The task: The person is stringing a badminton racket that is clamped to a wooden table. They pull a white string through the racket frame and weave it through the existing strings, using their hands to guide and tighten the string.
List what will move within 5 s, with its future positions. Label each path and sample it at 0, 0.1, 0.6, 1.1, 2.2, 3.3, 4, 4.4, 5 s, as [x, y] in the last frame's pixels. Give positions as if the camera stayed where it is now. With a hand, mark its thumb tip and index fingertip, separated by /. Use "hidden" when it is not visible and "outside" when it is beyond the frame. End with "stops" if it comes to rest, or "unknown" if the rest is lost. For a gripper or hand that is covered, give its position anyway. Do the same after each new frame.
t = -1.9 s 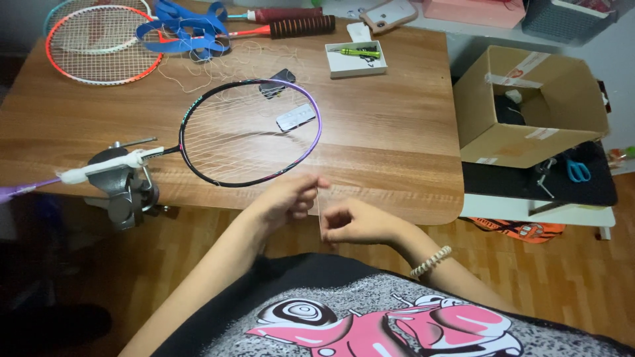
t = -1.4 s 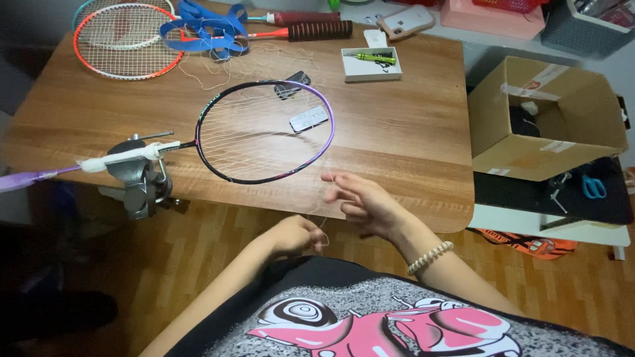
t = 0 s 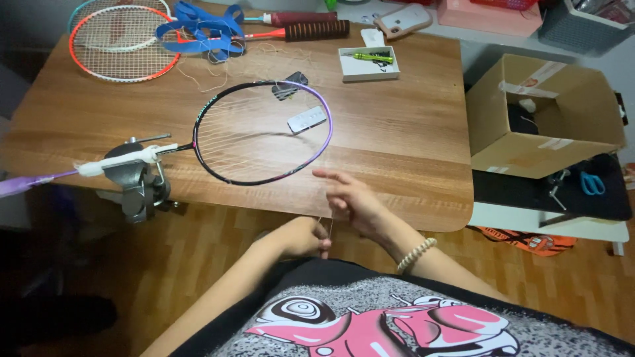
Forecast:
white racket string: [330, 220] [322, 199] [325, 231] [351, 222] [327, 202] [310, 222] [327, 196] [328, 202] [327, 203]
left hand: [326, 244]/[321, 251] [321, 240]/[319, 246] [294, 193]/[293, 191] [315, 174]/[316, 169] [332, 232]/[336, 232] [300, 251]/[295, 260] [318, 160]/[329, 167] [326, 216]/[324, 227] [309, 223]/[313, 228]
right hand: [329, 191]/[316, 178] [331, 209]/[319, 203] [356, 265]/[357, 278] [389, 287]/[396, 294] [329, 169]/[314, 170] [324, 182]/[307, 167] [328, 210]/[337, 218] [320, 229]/[308, 233] [332, 225]/[324, 225]

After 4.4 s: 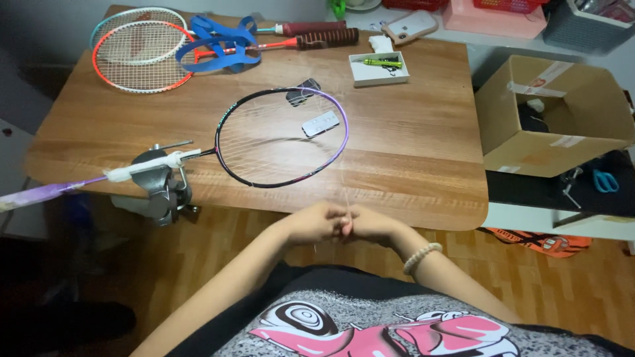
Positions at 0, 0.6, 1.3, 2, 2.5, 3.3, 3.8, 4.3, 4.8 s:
white racket string: [347, 206] [346, 208] [335, 226] [339, 194] [343, 188] [340, 227] [335, 219] [337, 178] [334, 215]
left hand: [346, 221]/[344, 231] [328, 227]/[332, 232] [331, 257]/[325, 267] [341, 197]/[346, 210] [329, 223]/[329, 222] [333, 247]/[332, 250] [337, 178]/[346, 185] [337, 182]/[343, 191] [335, 218]/[344, 221]
right hand: [340, 233]/[328, 237] [351, 229]/[344, 229] [351, 218]/[333, 186] [346, 226]/[337, 225] [342, 205]/[343, 208] [345, 192]/[336, 180] [355, 240]/[346, 245] [350, 168]/[334, 167] [339, 205]/[341, 196]

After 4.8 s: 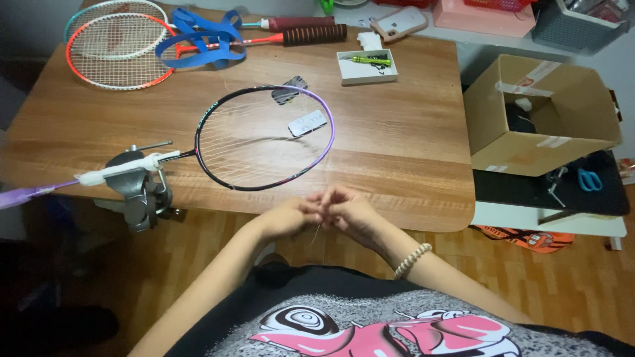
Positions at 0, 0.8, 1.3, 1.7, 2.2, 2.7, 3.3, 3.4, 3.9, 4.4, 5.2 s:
white racket string: [321, 216] [325, 204] [321, 174] [321, 170] [321, 177] [352, 228] [333, 193] [330, 187] [337, 166] [342, 175] [341, 196]
left hand: [322, 219]/[331, 221] [323, 177]/[332, 179] [319, 181]/[329, 180] [321, 179]/[328, 180] [318, 177]/[326, 179] [315, 165]/[328, 169] [329, 220]/[332, 224] [329, 194]/[335, 188] [329, 161]/[344, 161] [340, 171]/[348, 179] [344, 212]/[339, 222]
right hand: [326, 206]/[328, 198] [342, 228]/[338, 234] [331, 175]/[317, 167] [329, 178]/[320, 167] [342, 194]/[345, 187] [383, 260]/[378, 267] [341, 184]/[327, 179] [341, 183]/[330, 180] [340, 172]/[341, 179] [347, 179]/[346, 191] [357, 166]/[334, 172]

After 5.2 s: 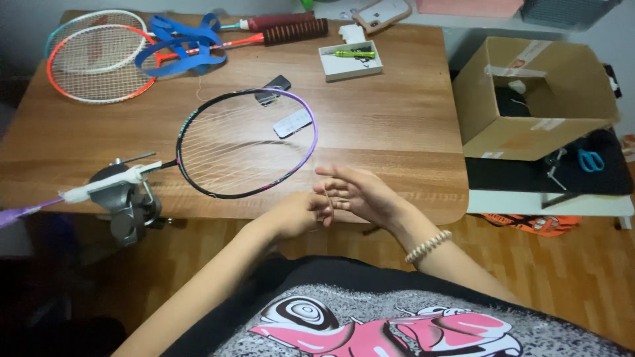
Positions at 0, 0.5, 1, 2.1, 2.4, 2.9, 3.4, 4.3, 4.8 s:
white racket string: [325, 196] [316, 180] [339, 236] [323, 185] [321, 193] [311, 168] [304, 159] [307, 159] [306, 154]
left hand: [330, 212]/[327, 222] [324, 234]/[333, 235] [314, 178]/[326, 175] [305, 156]/[320, 156] [311, 163]/[317, 173] [307, 159]/[323, 159] [292, 166]/[308, 164] [292, 162]/[298, 158] [291, 160]/[300, 158]
right hand: [336, 166]/[316, 173] [320, 167]/[313, 177] [363, 255]/[362, 265] [338, 208]/[341, 212] [336, 216]/[337, 224] [309, 180]/[304, 176] [304, 157]/[303, 165] [322, 147]/[329, 145] [318, 136]/[318, 137]

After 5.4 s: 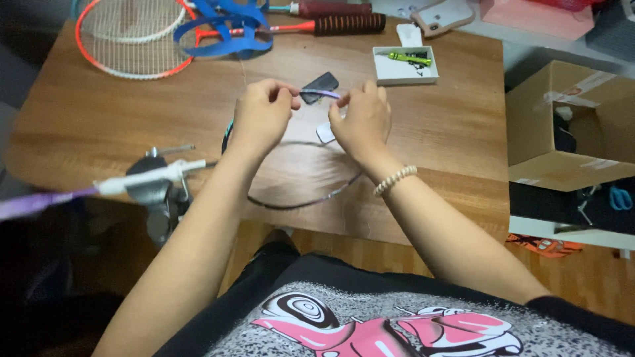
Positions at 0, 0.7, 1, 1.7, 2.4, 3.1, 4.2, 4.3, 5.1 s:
white racket string: [316, 105] [341, 101] [345, 116] [343, 160] [372, 210] [368, 228] [366, 246] [368, 243] [384, 245]
left hand: [289, 96]/[298, 99] [332, 108]/[342, 103] [329, 112]/[345, 103] [314, 109]/[329, 105] [343, 203]/[360, 202] [360, 239]/[363, 240] [363, 245]/[365, 252] [356, 261]/[363, 265] [376, 293]/[379, 296]
right hand: [331, 106]/[342, 109] [344, 100]/[348, 109] [356, 114]/[355, 121] [359, 169]/[354, 177] [376, 208]/[378, 207] [385, 239]/[370, 228] [383, 262]/[369, 264] [390, 248]/[367, 248] [392, 268]/[401, 275]

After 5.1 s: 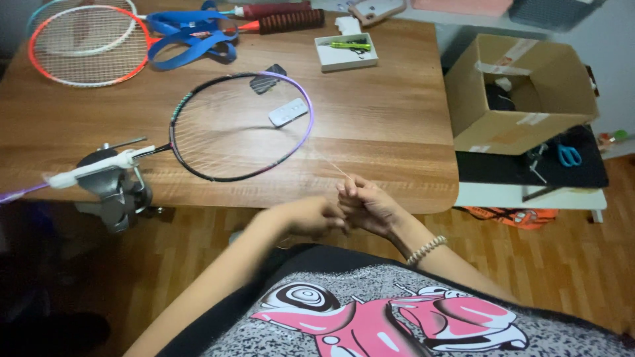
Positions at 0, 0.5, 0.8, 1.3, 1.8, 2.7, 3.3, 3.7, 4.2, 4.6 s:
white racket string: [337, 171] [324, 222] [308, 175] [323, 183] [300, 99] [278, 50] [259, 16] [276, 11] outside outside
left hand: [335, 221]/[339, 227] [321, 160]/[330, 171] [309, 178]/[308, 194] [321, 202]/[320, 210] [273, 118]/[281, 111] [269, 46]/[270, 35] [266, 23]/[269, 12] [278, 22]/[282, 23] outside [261, 17]/[249, 1]
right hand: [344, 188]/[353, 193] [342, 241]/[347, 246] [331, 169]/[309, 175] [328, 141]/[314, 145] [287, 47]/[291, 47] [269, 43]/[278, 54] outside/[259, 18] outside/[276, 8] [252, 16]/[262, 30] outside

